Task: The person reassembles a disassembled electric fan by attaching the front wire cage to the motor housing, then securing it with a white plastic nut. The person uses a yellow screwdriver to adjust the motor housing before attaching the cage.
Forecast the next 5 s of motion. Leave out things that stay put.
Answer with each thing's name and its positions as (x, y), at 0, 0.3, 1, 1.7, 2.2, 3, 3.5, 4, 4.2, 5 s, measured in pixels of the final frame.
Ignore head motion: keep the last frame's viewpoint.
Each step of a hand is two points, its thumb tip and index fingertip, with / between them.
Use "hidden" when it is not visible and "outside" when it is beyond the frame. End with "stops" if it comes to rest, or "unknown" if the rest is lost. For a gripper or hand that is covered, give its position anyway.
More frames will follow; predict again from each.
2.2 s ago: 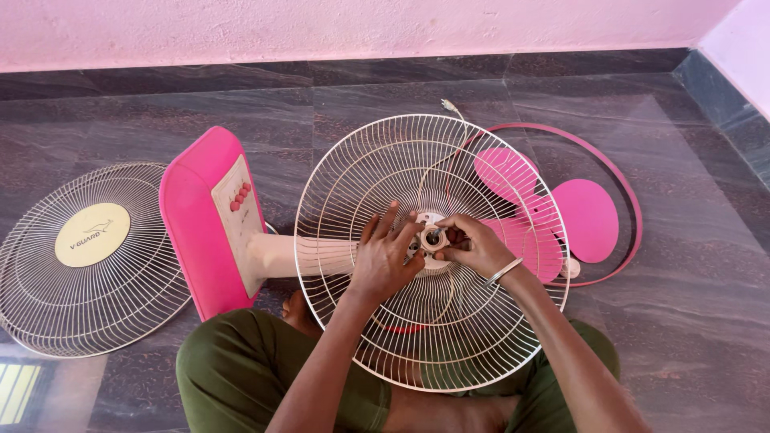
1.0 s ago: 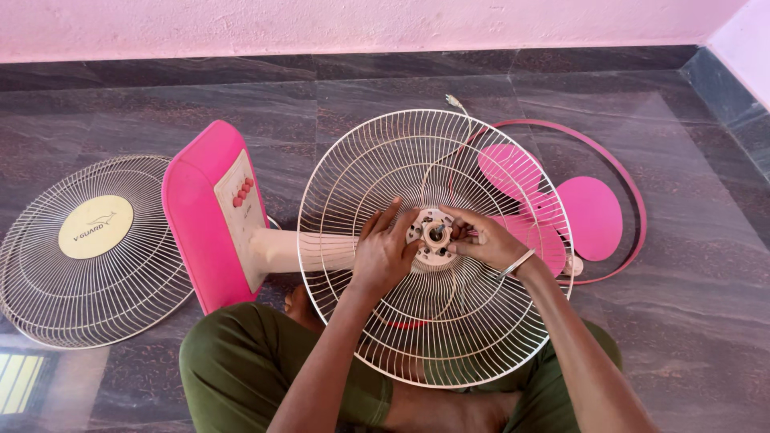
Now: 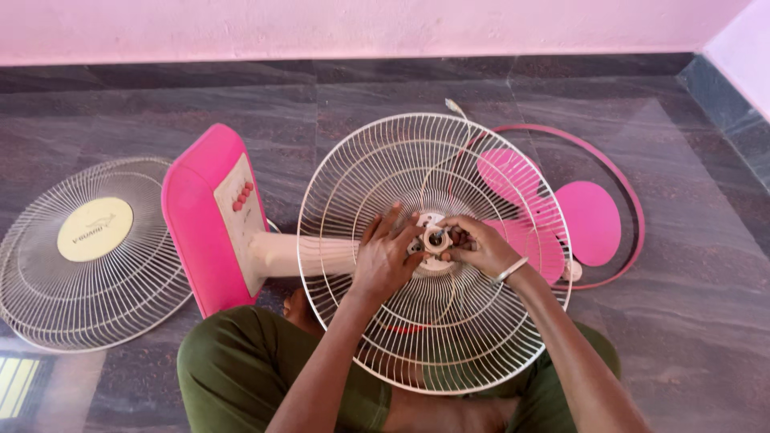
left hand: (426, 254)/(420, 232) (423, 254)/(419, 234) (419, 251)/(418, 228) (424, 259)/(419, 225) (422, 253)/(421, 225) (399, 240)/(421, 219) (426, 261)/(423, 222) (424, 249)/(422, 223) (423, 249)/(422, 226) (436, 257)/(422, 225)
right hand: (441, 257)/(436, 226) (442, 261)/(432, 225) (441, 257)/(430, 223) (443, 259)/(435, 224) (438, 257)/(440, 230) (439, 257)/(436, 223) (444, 251)/(436, 223) (443, 253)/(439, 224) (443, 253)/(430, 221) (450, 253)/(444, 212)

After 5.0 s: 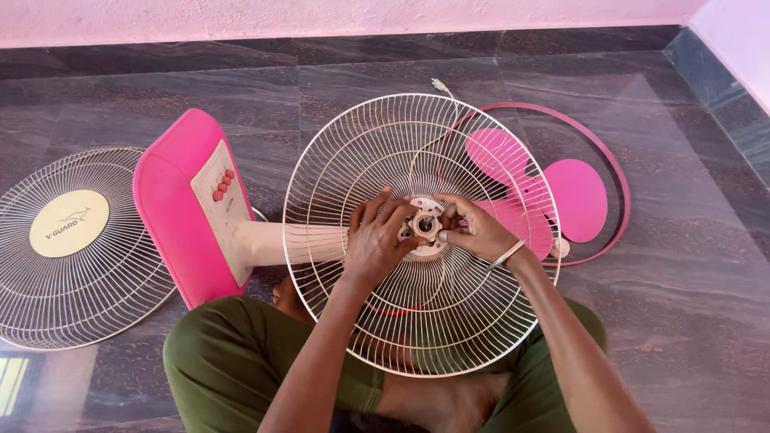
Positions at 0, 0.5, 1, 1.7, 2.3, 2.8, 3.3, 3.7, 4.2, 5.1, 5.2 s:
left hand: (426, 244)/(411, 211) (419, 237)/(417, 206) (414, 237)/(408, 198) (415, 238)/(409, 200) (409, 227)/(408, 197) (417, 242)/(413, 209) (412, 235)/(411, 206) (412, 236)/(409, 213) (411, 231)/(411, 203) (417, 241)/(411, 208) (414, 241)/(410, 212)
right hand: (440, 239)/(434, 198) (434, 239)/(431, 213) (431, 240)/(432, 215) (433, 239)/(431, 214) (433, 243)/(421, 205) (431, 244)/(425, 208) (434, 237)/(427, 208) (435, 239)/(430, 211) (439, 244)/(431, 198) (433, 239)/(426, 208) (432, 238)/(427, 210)

